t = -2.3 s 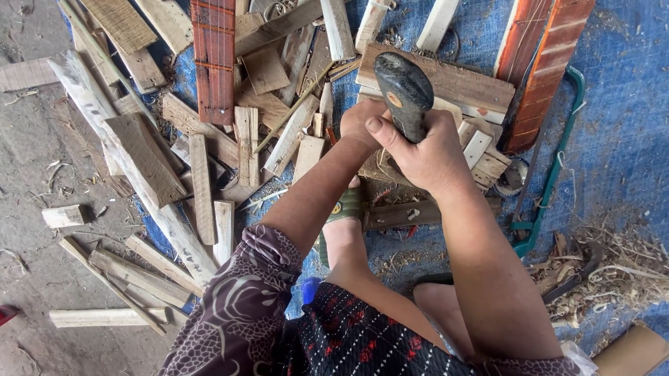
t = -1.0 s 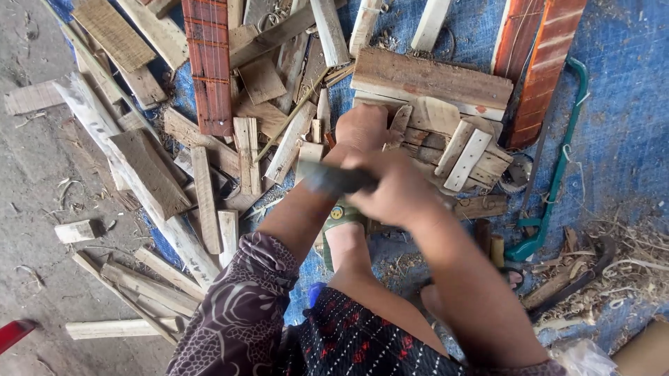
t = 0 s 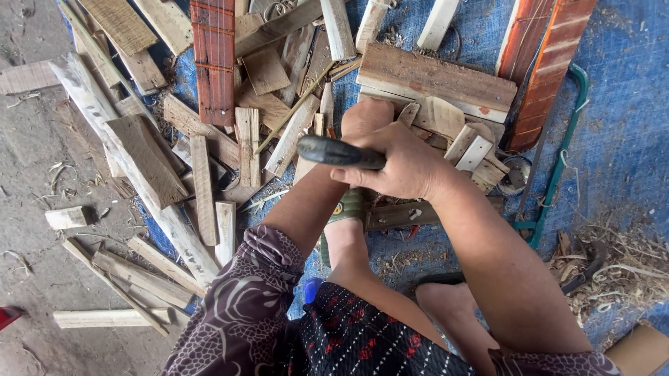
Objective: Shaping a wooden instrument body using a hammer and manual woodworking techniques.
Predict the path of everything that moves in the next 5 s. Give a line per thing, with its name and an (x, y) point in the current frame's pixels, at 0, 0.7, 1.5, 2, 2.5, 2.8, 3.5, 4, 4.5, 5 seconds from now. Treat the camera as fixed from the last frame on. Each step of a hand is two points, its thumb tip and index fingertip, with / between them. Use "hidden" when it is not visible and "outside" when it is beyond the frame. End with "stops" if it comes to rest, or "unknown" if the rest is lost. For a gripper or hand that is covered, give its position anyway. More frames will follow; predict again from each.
claw hammer with black grip: (374, 160) (386, 117) (319, 201) (317, 223) (531, 166) (528, 214) (535, 214) (519, 187) (510, 189) (507, 191)
small guitar-shaped wooden body: (450, 141) (455, 142) (439, 149) (444, 148) (442, 140) (447, 146) (443, 121) (423, 114) (421, 119) (424, 122)
left hand: (379, 124)/(382, 131) (387, 123)/(384, 126) (401, 137)/(382, 128) (401, 136)/(383, 128) (399, 134)/(383, 128) (430, 115)/(425, 87) (411, 102)/(402, 98) (386, 107)/(375, 108) stops
right hand: (334, 172)/(351, 180) (348, 132)/(363, 138) (298, 214)/(316, 203) (314, 234)/(311, 218) (586, 124)/(541, 142) (612, 192)/(552, 197) (622, 192)/(557, 195) (582, 161)/(527, 169) (586, 166)/(532, 173) (575, 164)/(523, 173)

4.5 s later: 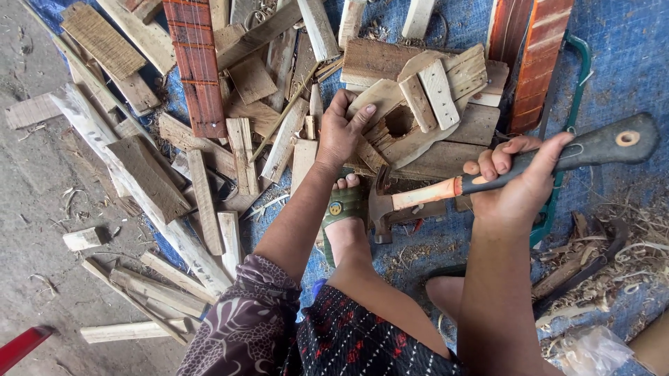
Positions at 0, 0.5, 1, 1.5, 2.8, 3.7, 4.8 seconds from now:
claw hammer with black grip: (500, 175) (497, 177) (544, 195) (514, 224) (475, 207) (469, 190) (476, 186)
small guitar-shaped wooden body: (411, 112) (414, 115) (392, 90) (402, 93) (389, 92) (400, 97) (404, 98)
left hand: (372, 108)/(360, 109) (374, 104)/(364, 108) (360, 126)/(354, 119) (381, 144)/(366, 128) (383, 136)/(375, 144) (409, 179)/(399, 190) (406, 112)/(418, 82)
right hand: (575, 145)/(521, 157) (563, 144)/(512, 158) (640, 198)/(583, 180) (504, 234)/(524, 218) (475, 207)/(465, 204) (467, 193)/(458, 188) (478, 190)/(475, 175)

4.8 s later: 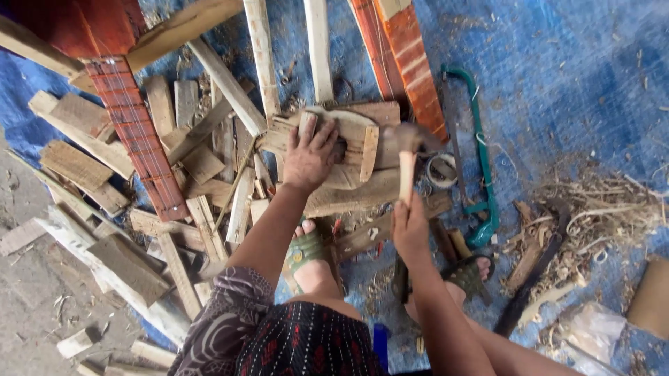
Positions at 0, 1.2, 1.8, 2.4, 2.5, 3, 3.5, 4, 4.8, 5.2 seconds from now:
claw hammer with black grip: (405, 201) (447, 157) (412, 128) (358, 68) (363, 67) (482, 152) (440, 236) (418, 205) (408, 194) (406, 183)
left hand: (335, 156)/(337, 132) (342, 163)/(338, 132) (341, 162)/(339, 129) (341, 159)/(336, 125) (342, 158)/(337, 125) (344, 159)/(339, 126) (345, 165)/(342, 134) stops
right hand: (405, 203)/(403, 192) (434, 148)/(435, 148) (377, 118)/(390, 121) (330, 74)/(339, 61) (336, 70)/(347, 63) (522, 134)/(500, 138) (453, 220)/(430, 215) (416, 214)/(433, 183) (405, 207)/(409, 174) (403, 196)/(400, 158)

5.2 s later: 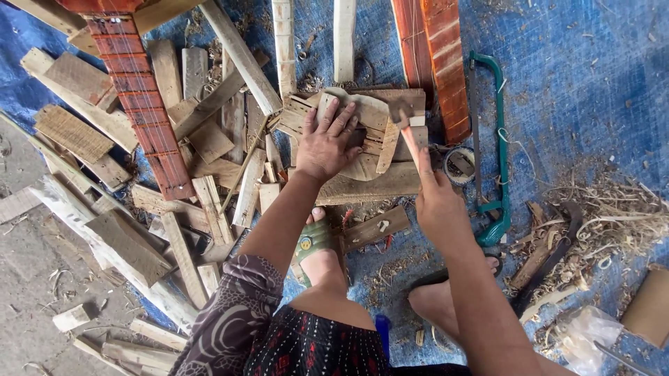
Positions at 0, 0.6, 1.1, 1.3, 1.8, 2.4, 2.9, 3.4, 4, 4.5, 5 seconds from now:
claw hammer with black grip: (426, 175) (423, 174) (424, 177) (425, 181) (427, 193) (426, 203) (428, 191) (426, 195) (399, 195) (399, 190) (414, 192)
right hand: (422, 188)/(423, 148) (420, 192)/(421, 149) (425, 196)/(426, 154) (426, 196)/(426, 158) (424, 192)/(441, 161) (417, 206)/(439, 179) (422, 191)/(445, 165) (421, 199)/(443, 171) (395, 199)/(394, 170) (395, 199)/(397, 168) (409, 200)/(420, 169)

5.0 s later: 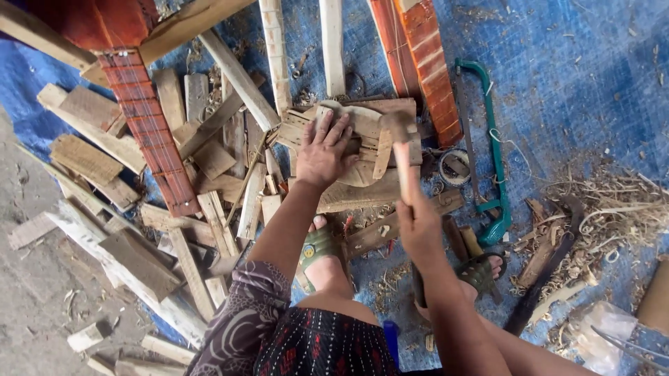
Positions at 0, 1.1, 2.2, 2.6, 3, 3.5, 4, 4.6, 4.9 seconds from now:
claw hammer with black grip: (407, 193) (418, 185) (406, 209) (392, 208) (423, 220) (456, 181) (473, 136) (421, 124) (409, 111)
right hand: (402, 201)/(410, 171) (416, 198)/(416, 165) (410, 198)/(427, 173) (394, 196)/(405, 174) (423, 212)/(435, 186) (469, 195)/(450, 167) (457, 122)/(464, 124) (397, 117)/(404, 118) (389, 114)/(404, 111)

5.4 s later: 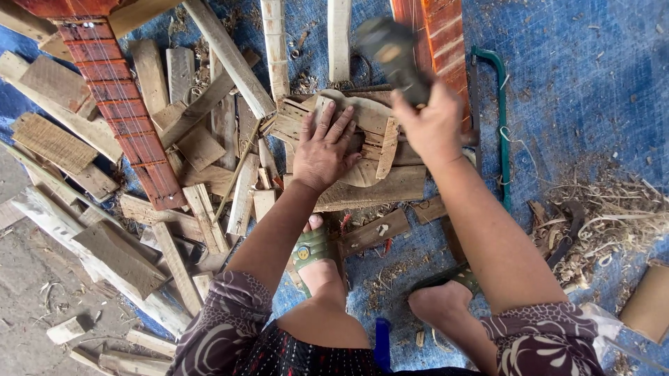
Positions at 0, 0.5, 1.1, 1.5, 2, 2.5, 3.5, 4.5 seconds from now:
claw hammer with black grip: (415, 89) (412, 102) (388, 128) (401, 84) (395, 119) (390, 93) (441, 103) (462, 111)
right hand: (391, 90)/(413, 85) (393, 108)/(408, 97) (376, 122)/(384, 125) (383, 85)/(393, 80) (378, 119)/(385, 117) (376, 90)/(388, 90) (417, 92)/(426, 91) (442, 87)/(464, 95)

